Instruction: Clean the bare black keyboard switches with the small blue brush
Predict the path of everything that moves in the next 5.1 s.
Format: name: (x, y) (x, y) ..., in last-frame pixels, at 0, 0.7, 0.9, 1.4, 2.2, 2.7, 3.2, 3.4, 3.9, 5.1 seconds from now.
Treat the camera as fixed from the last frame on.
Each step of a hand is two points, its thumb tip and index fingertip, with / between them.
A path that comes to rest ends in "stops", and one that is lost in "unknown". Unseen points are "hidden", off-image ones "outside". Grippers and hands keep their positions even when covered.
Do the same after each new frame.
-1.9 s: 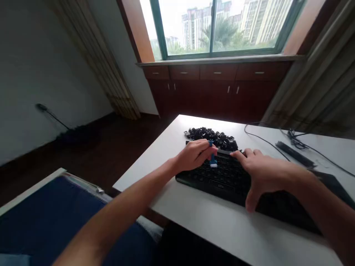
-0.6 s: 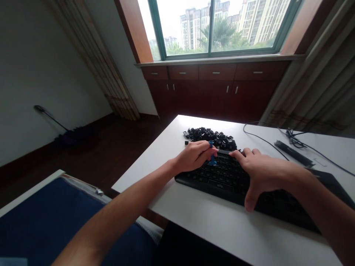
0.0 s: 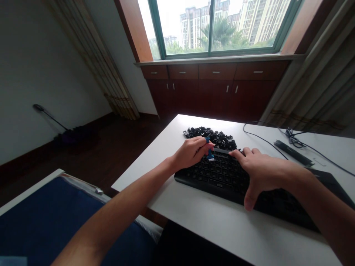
small blue brush: (210, 150) (213, 153) (211, 151) (215, 155) (213, 156) (212, 151) (216, 158) (212, 151) (215, 157) (213, 152)
left hand: (211, 146)/(208, 154) (215, 149)/(214, 156) (212, 146)/(212, 152) (216, 150)/(217, 156) (216, 150)/(219, 158) (214, 148)/(214, 154) (218, 153)/(219, 159) (215, 149)/(216, 154) (217, 152)/(220, 159) (215, 151)/(218, 154)

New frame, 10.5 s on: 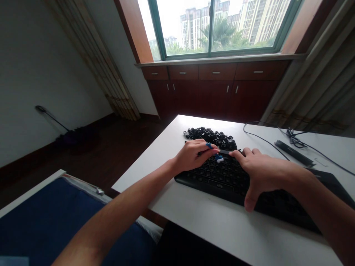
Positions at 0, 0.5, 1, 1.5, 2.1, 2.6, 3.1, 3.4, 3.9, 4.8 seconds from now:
left hand: (216, 154)/(219, 152) (217, 156)/(221, 156) (216, 153)/(219, 154) (217, 155)/(220, 154) (218, 160)/(221, 159) (217, 155)/(221, 154) (219, 161)/(222, 160) (218, 160)/(222, 159) (217, 155)/(220, 153) (216, 155)/(221, 154)

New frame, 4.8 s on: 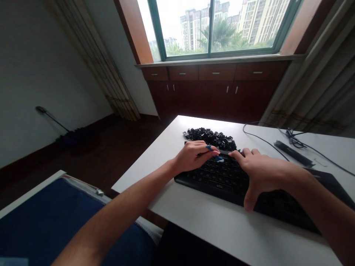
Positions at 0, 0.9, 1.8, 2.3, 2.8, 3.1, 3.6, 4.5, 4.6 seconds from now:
left hand: (216, 155)/(220, 154) (218, 161)/(222, 161) (217, 156)/(221, 156) (219, 159)/(222, 159) (215, 153)/(219, 152) (219, 159)/(222, 159) (216, 152)/(219, 152) (217, 157)/(220, 156) (218, 158)/(221, 158)

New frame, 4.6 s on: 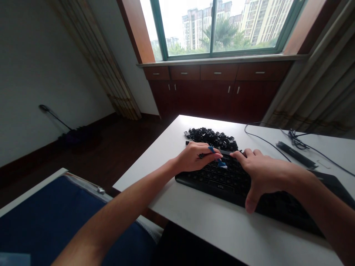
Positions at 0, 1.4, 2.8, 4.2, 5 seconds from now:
left hand: (219, 159)/(222, 158) (217, 152)/(220, 151) (219, 156)/(221, 156) (220, 158)/(223, 157) (220, 159)/(224, 157)

